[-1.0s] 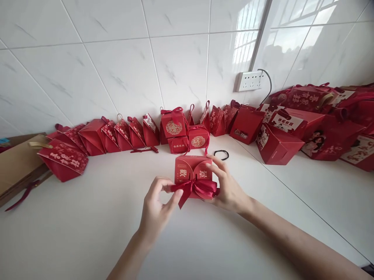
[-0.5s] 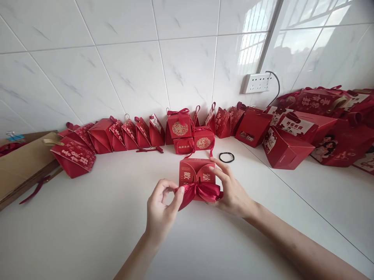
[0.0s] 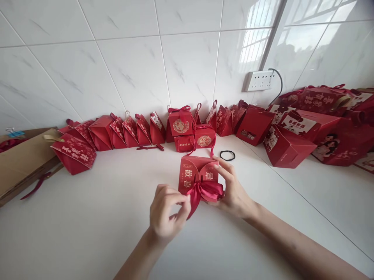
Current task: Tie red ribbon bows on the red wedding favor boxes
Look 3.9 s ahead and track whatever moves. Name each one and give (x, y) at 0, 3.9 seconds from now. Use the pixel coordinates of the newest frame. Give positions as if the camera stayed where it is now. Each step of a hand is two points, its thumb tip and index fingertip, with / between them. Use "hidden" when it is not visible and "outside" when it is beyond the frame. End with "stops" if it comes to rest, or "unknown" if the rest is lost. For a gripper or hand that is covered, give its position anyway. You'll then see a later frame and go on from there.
left hand: (185, 194)/(188, 202) (198, 208)/(206, 208)
right hand: (203, 194)/(214, 164) (278, 149)/(287, 145)

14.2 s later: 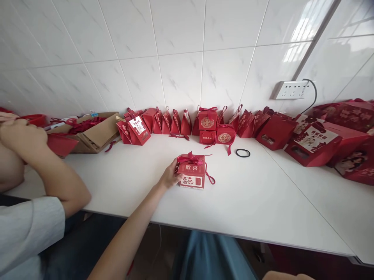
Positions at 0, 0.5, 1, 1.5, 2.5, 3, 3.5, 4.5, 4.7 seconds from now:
red favor box with bow and cord handles: (192, 171) (192, 172) (196, 176) (200, 172) (211, 163) (212, 166) (213, 167) stops
left hand: (186, 175)/(185, 155) (186, 175)/(185, 156) (176, 162)/(175, 152) (193, 168)/(188, 158) (209, 148)/(207, 155) (115, 109)/(56, 60) (208, 152)/(207, 152) (204, 156)/(198, 163) (204, 156)/(198, 164)

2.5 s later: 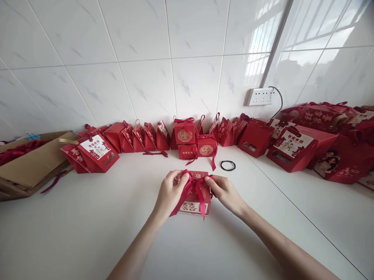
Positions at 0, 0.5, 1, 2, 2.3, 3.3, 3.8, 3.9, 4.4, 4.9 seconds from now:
red favor box with bow and cord handles: (193, 194) (194, 197) (196, 198) (198, 198) (199, 199) (198, 198) (193, 195) (193, 195) (196, 203) (201, 241)
right hand: (203, 175)/(205, 190) (208, 179)/(215, 195) (208, 184)/(210, 193) (211, 178)/(222, 192) stops

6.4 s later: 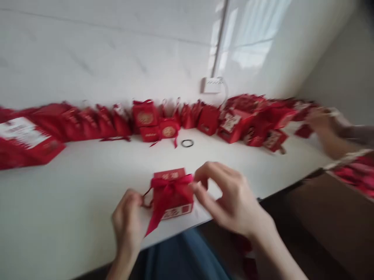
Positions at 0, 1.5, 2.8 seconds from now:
red favor box with bow and cord handles: (172, 194) (175, 194) (317, 189)
right hand: (191, 195)/(199, 206) (181, 213)/(185, 166) outside/(309, 185)

